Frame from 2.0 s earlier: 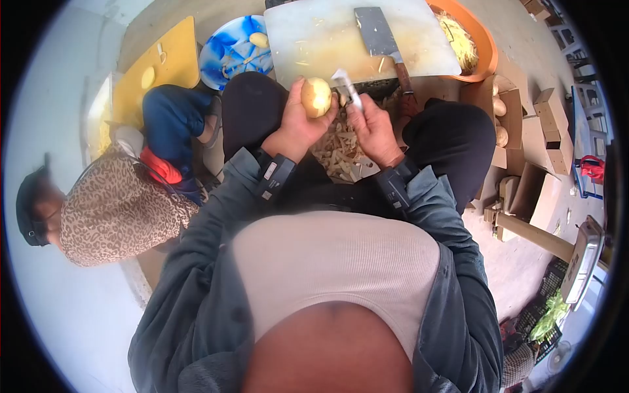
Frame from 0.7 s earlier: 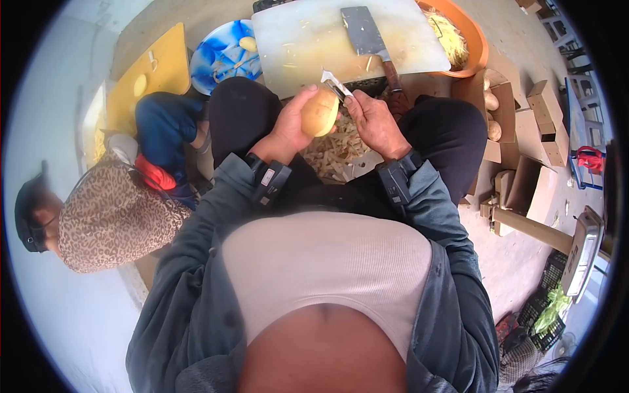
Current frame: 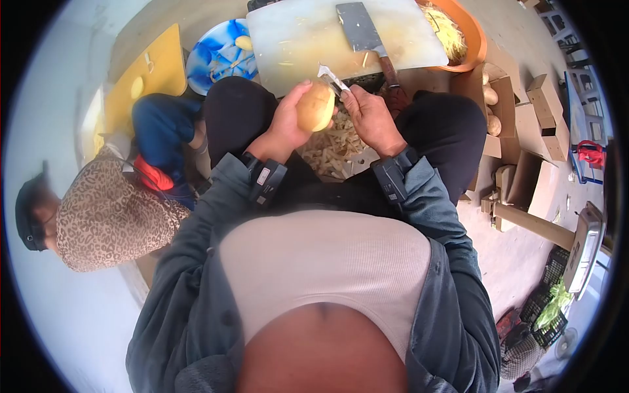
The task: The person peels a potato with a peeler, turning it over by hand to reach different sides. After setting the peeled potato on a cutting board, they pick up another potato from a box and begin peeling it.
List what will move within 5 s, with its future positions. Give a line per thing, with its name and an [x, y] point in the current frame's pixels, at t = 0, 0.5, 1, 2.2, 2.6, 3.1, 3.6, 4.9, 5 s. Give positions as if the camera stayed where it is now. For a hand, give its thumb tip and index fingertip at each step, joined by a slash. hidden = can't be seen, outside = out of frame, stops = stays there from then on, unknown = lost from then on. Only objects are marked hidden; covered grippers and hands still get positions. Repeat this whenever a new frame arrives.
metal vegetable peeler: [337, 83] [321, 98] [336, 85] [331, 91] [337, 85] [338, 81] [323, 98] [336, 88] [327, 97]
right hand: [346, 93]/[352, 101] [330, 109]/[339, 114] [344, 96]/[352, 102] [339, 103]/[345, 110] [345, 98]/[352, 104] [345, 96]/[353, 101] [333, 111]/[343, 113] [345, 102]/[354, 102] [338, 111]/[347, 108]

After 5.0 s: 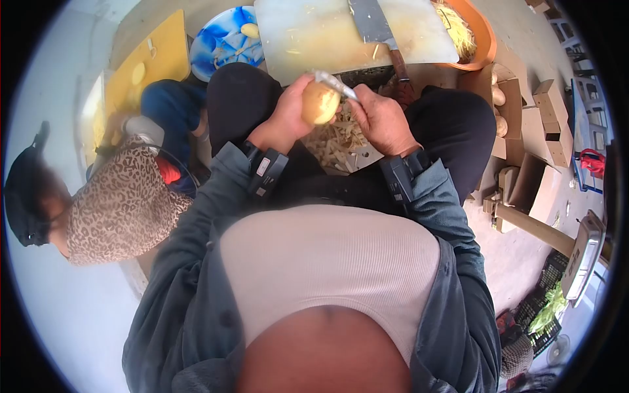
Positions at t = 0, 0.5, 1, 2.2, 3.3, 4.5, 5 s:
yellow-brown potato: [320, 101] [322, 97] [321, 101] [325, 101] [318, 91] [318, 101] [310, 84]
metal vegetable peeler: [339, 86] [328, 102] [347, 85] [358, 81] [348, 78] [333, 89] [320, 113]
left hand: [315, 72]/[333, 79] [312, 71]/[328, 77] [311, 73]/[330, 81] [316, 69]/[333, 78] [301, 64]/[324, 70] [310, 72]/[326, 74] [292, 69]/[316, 67]
right hand: [351, 102]/[359, 100] [343, 114]/[352, 110] [356, 106]/[350, 108] [368, 96]/[378, 99] [357, 97]/[363, 97] [342, 108]/[350, 110] [331, 127]/[334, 126]

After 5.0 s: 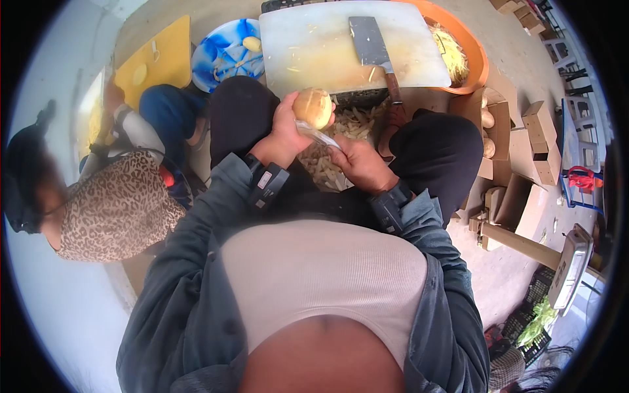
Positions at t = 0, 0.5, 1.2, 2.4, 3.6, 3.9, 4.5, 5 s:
yellow-brown potato: [313, 108] [329, 118] [318, 118] [330, 115] [327, 120] [328, 126] [325, 127] [318, 111]
metal vegetable peeler: [320, 137] [362, 99] [337, 111] [358, 100] [349, 105] [347, 108] [338, 116] [320, 135]
left hand: [296, 92]/[319, 92] [325, 97]/[334, 93] [308, 91]/[324, 94] [316, 90]/[338, 96] [318, 96]/[332, 101] [320, 100]/[336, 105] [318, 100]/[338, 105] [302, 94]/[326, 95]
right hand: [330, 151]/[333, 149] [341, 126]/[357, 115] [346, 127]/[354, 129] [364, 116]/[365, 120] [355, 123]/[358, 128] [352, 126]/[356, 130] [345, 133]/[349, 136] [329, 151]/[332, 145]

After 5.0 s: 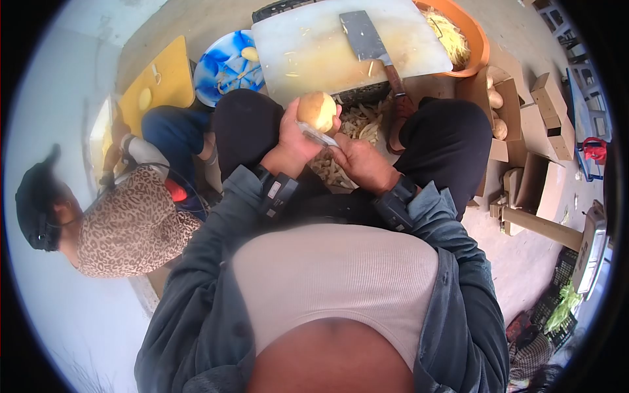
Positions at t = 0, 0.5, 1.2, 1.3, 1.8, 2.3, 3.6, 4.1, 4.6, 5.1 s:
yellow-brown potato: [316, 112] [326, 116] [327, 124] [328, 125] [324, 129] [315, 115] [327, 127] [319, 125] [315, 117] [320, 127]
metal vegetable peeler: [320, 137] [353, 100] [348, 101] [348, 101] [332, 120] [321, 136] [345, 105] [323, 128] [324, 141] [339, 111]
left hand: [297, 97]/[322, 95] [314, 95]/[329, 95] [313, 95]/[336, 99] [317, 97]/[338, 102] [312, 100]/[329, 103] [301, 99]/[322, 98] [319, 98]/[331, 103] [305, 100]/[322, 103] [295, 99]/[314, 100] [308, 95]/[321, 101]
right hand: [331, 152]/[334, 145] [343, 124]/[354, 121] [358, 116]/[362, 121] [358, 115]/[362, 120] [342, 134]/[347, 136] [333, 149]/[335, 143] [355, 120]/[362, 125] [338, 141]/[347, 142] [337, 151]/[344, 150] [350, 126]/[358, 130]

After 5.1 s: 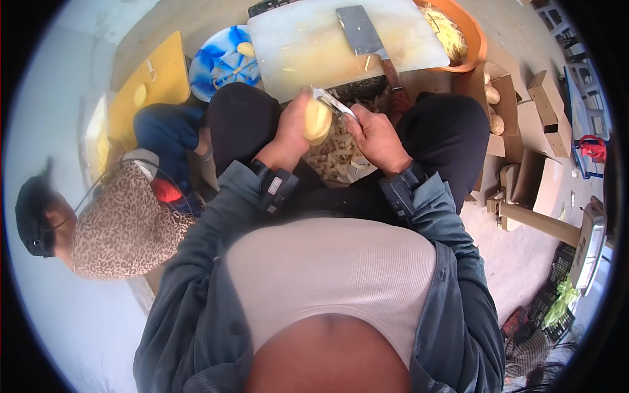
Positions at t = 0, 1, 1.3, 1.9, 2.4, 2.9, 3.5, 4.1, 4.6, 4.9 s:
yellow-brown potato: [316, 120] [307, 108] [324, 117] [320, 112] [317, 115] [315, 110] [322, 113] [309, 108] [320, 104] [316, 103]
metal vegetable peeler: [335, 103] [330, 128] [346, 93] [350, 95] [339, 99] [320, 127] [349, 89] [340, 102] [336, 91] [338, 94]
left hand: [305, 88]/[317, 93] [287, 87]/[308, 90] [313, 91]/[321, 93] [308, 86]/[325, 93] [303, 88]/[324, 90] [303, 88]/[324, 93] [311, 87]/[327, 92] [289, 86]/[310, 88] [302, 83]/[329, 84] [298, 82]/[323, 81]
right hand: [347, 118]/[354, 122] [340, 142]/[345, 139] [328, 127]/[346, 110] [346, 120]/[356, 111] [348, 114]/[355, 118] [334, 135]/[341, 135] [334, 119]/[348, 108] [339, 126]/[350, 116] [332, 117]/[343, 102] [339, 112]/[347, 104]

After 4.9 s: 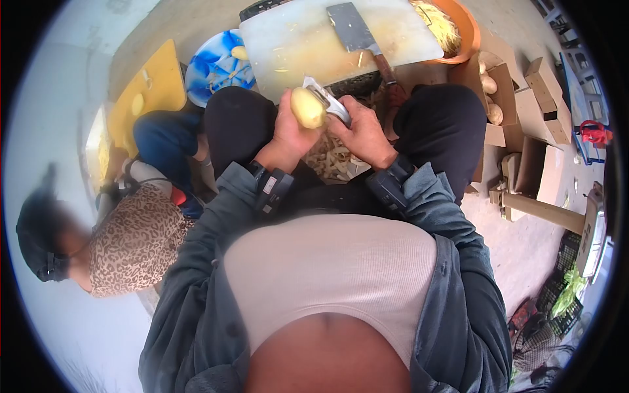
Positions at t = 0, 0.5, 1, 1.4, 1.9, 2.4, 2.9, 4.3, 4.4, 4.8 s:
yellow-brown potato: [308, 108] [304, 112] [299, 109] [309, 112] [313, 113] [313, 115] [320, 112] [334, 124] [332, 122] [328, 113]
metal vegetable peeler: [328, 99] [315, 119] [321, 122] [344, 91] [337, 97] [324, 122] [346, 90] [363, 95] [361, 91] [335, 113]
left hand: [288, 89]/[313, 86] [285, 92]/[307, 95] [278, 90]/[302, 92] [289, 88]/[310, 94] [296, 88]/[318, 90] [296, 91]/[322, 95] [300, 92]/[325, 93] [346, 144]/[341, 103] [347, 142]/[339, 102] [345, 129]/[325, 93]
right hand: [330, 118]/[338, 108] [328, 133]/[334, 125] [329, 137]/[330, 133] [346, 111]/[346, 113] [345, 114]/[351, 115] [337, 131]/[341, 129] [350, 109]/[346, 115] [370, 109]/[381, 110] [369, 105]/[380, 108] [348, 126]/[358, 122]

